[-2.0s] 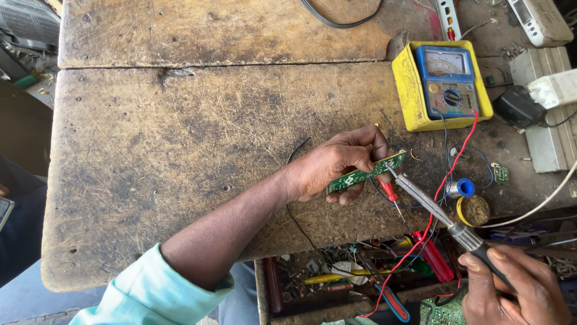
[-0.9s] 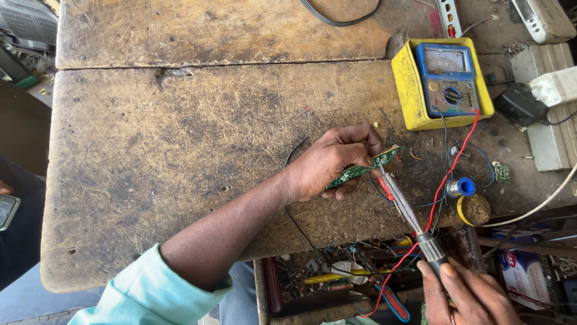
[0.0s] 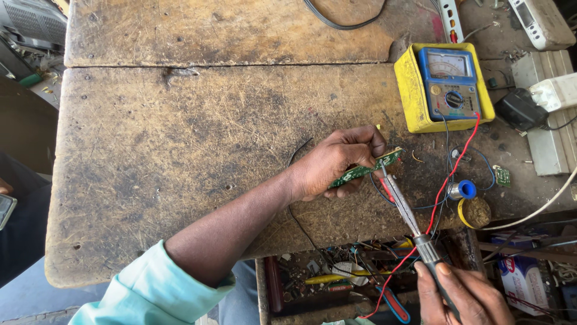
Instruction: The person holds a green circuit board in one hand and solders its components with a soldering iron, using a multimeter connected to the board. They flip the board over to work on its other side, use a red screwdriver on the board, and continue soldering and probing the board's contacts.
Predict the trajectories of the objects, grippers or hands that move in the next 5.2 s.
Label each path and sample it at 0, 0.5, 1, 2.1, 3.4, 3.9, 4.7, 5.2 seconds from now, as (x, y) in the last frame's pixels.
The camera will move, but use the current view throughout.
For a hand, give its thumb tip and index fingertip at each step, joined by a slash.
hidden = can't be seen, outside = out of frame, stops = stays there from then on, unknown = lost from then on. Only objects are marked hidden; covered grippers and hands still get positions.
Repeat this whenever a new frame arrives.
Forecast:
long green circuit board: (365, 170) (365, 171) (365, 173) (366, 177) (366, 179) stops
soldering iron: (421, 239) (427, 240) (447, 229) (444, 218) (441, 217) (443, 218) (437, 223) (431, 226)
left hand: (370, 163)/(379, 161) (371, 163)/(380, 161) (370, 162)/(379, 162) (370, 166)/(381, 162) (371, 169)/(381, 165) (372, 169)/(382, 166) (372, 172)/(381, 172) (368, 177)/(378, 174)
right hand: (418, 268)/(446, 266) (425, 274)/(451, 270) (463, 262)/(477, 246) (477, 231)/(467, 230) (469, 230)/(461, 223) (469, 234)/(463, 227) (463, 234)/(454, 225) (454, 238)/(449, 228)

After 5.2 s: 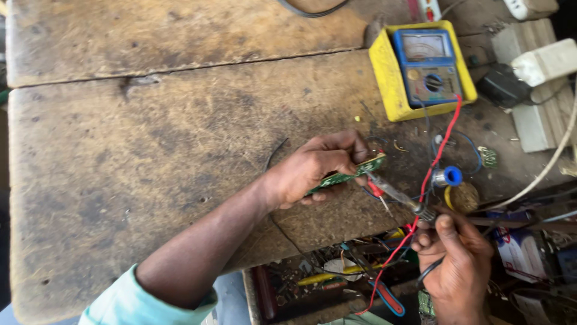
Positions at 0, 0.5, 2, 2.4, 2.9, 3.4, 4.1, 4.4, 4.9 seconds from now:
long green circuit board: (347, 175) (337, 171) (336, 161) (331, 163) (329, 167) (329, 168) (329, 169) (330, 170) (336, 168)
soldering iron: (421, 210) (502, 226) (549, 175) (549, 175) (549, 175) (549, 175) (549, 175) (549, 175) hidden
small red screwdriver: (376, 189) (376, 189) (389, 172) (531, 216) (506, 223) (502, 227) (500, 230) (508, 234) (450, 213)
left hand: (349, 170)/(359, 166) (338, 163)/(358, 136) (337, 147)/(355, 124) (336, 150)/(354, 126) (332, 156)/(351, 131) (332, 158)/(352, 130) (333, 159)/(352, 131) (333, 160)/(353, 132) (339, 156)/(356, 147)
right hand: (444, 221)/(438, 211) (541, 255)/(530, 261) (395, 184)/(409, 180) (506, 206)/(521, 200) (484, 217)/(508, 212) (480, 220)/(503, 216) (478, 220)/(501, 220) (488, 223)/(512, 225) (440, 218)/(468, 211)

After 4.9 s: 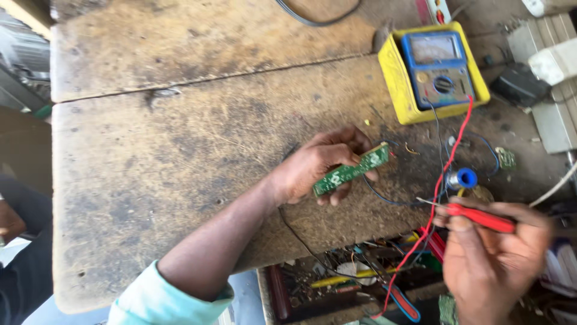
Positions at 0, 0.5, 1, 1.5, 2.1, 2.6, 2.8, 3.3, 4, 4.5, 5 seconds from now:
small red screwdriver: (471, 215) (408, 182) (407, 181) (406, 184) (403, 186) (399, 184) (400, 185) (430, 197) (535, 170) (529, 167) (529, 167)
left hand: (353, 158)/(371, 150) (359, 161)/(375, 157) (359, 162)/(375, 159) (360, 162)/(377, 158) (360, 162)/(378, 158) (359, 161)/(377, 157) (359, 161)/(377, 156) (357, 160)/(375, 155) (349, 159)/(365, 156) (351, 161)/(362, 159) (356, 159)/(366, 155)
right hand: (461, 220)/(491, 213) (408, 186)/(416, 176) (404, 186)/(412, 175) (404, 188)/(412, 180) (407, 189)/(412, 180) (412, 184)/(408, 178) (415, 181)/(408, 181) (454, 185)/(438, 191) (542, 174)/(552, 174) (576, 198)/outside outside

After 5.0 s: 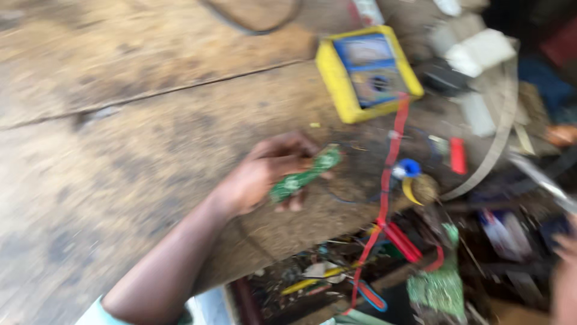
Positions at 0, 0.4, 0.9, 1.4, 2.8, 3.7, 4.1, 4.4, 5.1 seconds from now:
long green circuit board: (305, 174) (309, 169) (314, 170) (317, 169) (317, 169) (315, 168) (314, 167) (316, 166) (332, 160)
soldering iron: (561, 197) (480, 198) (435, 186) (438, 190) (419, 208) (417, 199) (409, 199) (409, 200) (516, 198)
left hand: (306, 163)/(316, 158) (312, 158)/(321, 150) (318, 159)/(326, 156) (318, 157)/(328, 155) (323, 158)/(327, 158) (319, 156)/(327, 154) (319, 155)/(324, 155) (328, 152)/(327, 158) (328, 158)/(336, 151)
right hand: (536, 220)/(538, 212) (502, 214)/(495, 201) (467, 192)/(452, 187) (464, 208)/(470, 206) (438, 234)/(448, 232) (439, 229)/(447, 210) (422, 227)/(427, 209) (424, 232)/(430, 213) (514, 220)/(486, 211)

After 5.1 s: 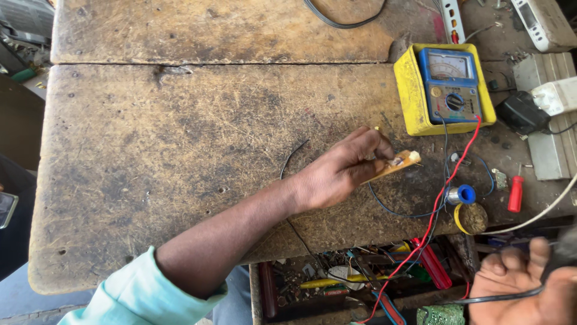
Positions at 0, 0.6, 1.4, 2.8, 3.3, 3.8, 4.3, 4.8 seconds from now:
long green circuit board: (385, 168) (389, 194) (388, 197) (369, 174) (367, 173) (366, 173) (366, 175) (364, 177)
soldering iron: (561, 253) (473, 172) (483, 173) (494, 215) (451, 226) (447, 230) (449, 238) (451, 233)
left hand: (381, 164)/(391, 159) (381, 202)/(396, 193) (376, 206)/(398, 193) (376, 160)/(385, 140) (374, 163)/(393, 141) (374, 167)/(396, 145) (374, 169)/(398, 150) (371, 169)/(396, 153)
right hand: (553, 275)/(523, 258) (416, 201)/(440, 197) (413, 199)/(444, 191) (486, 240)/(488, 228) (463, 259)/(468, 238) (458, 258)/(477, 251) (463, 267)/(475, 258) (463, 261)/(481, 251)

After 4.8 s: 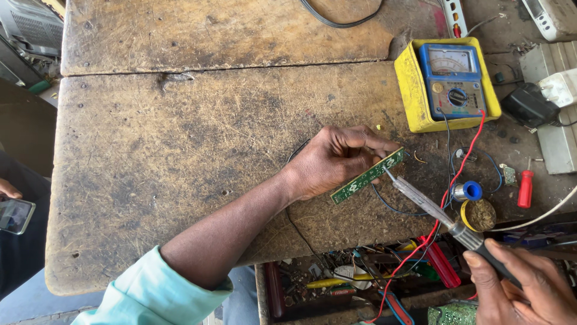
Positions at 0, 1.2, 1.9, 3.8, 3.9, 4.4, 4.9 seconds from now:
long green circuit board: (368, 176) (368, 176) (366, 179) (354, 152) (355, 155) (360, 166) (383, 166)
soldering iron: (459, 230) (449, 224) (443, 224) hidden hidden (568, 185) (568, 185)
left hand: (375, 168)/(399, 151) (376, 166)/(398, 147) (369, 164)/(391, 149) (371, 164)/(384, 154) (374, 169)/(385, 155) (369, 161)/(388, 111) (382, 191)/(399, 151)
right hand: (472, 258)/(491, 248) (461, 244)/(473, 232) (454, 245)/(465, 230) unknown

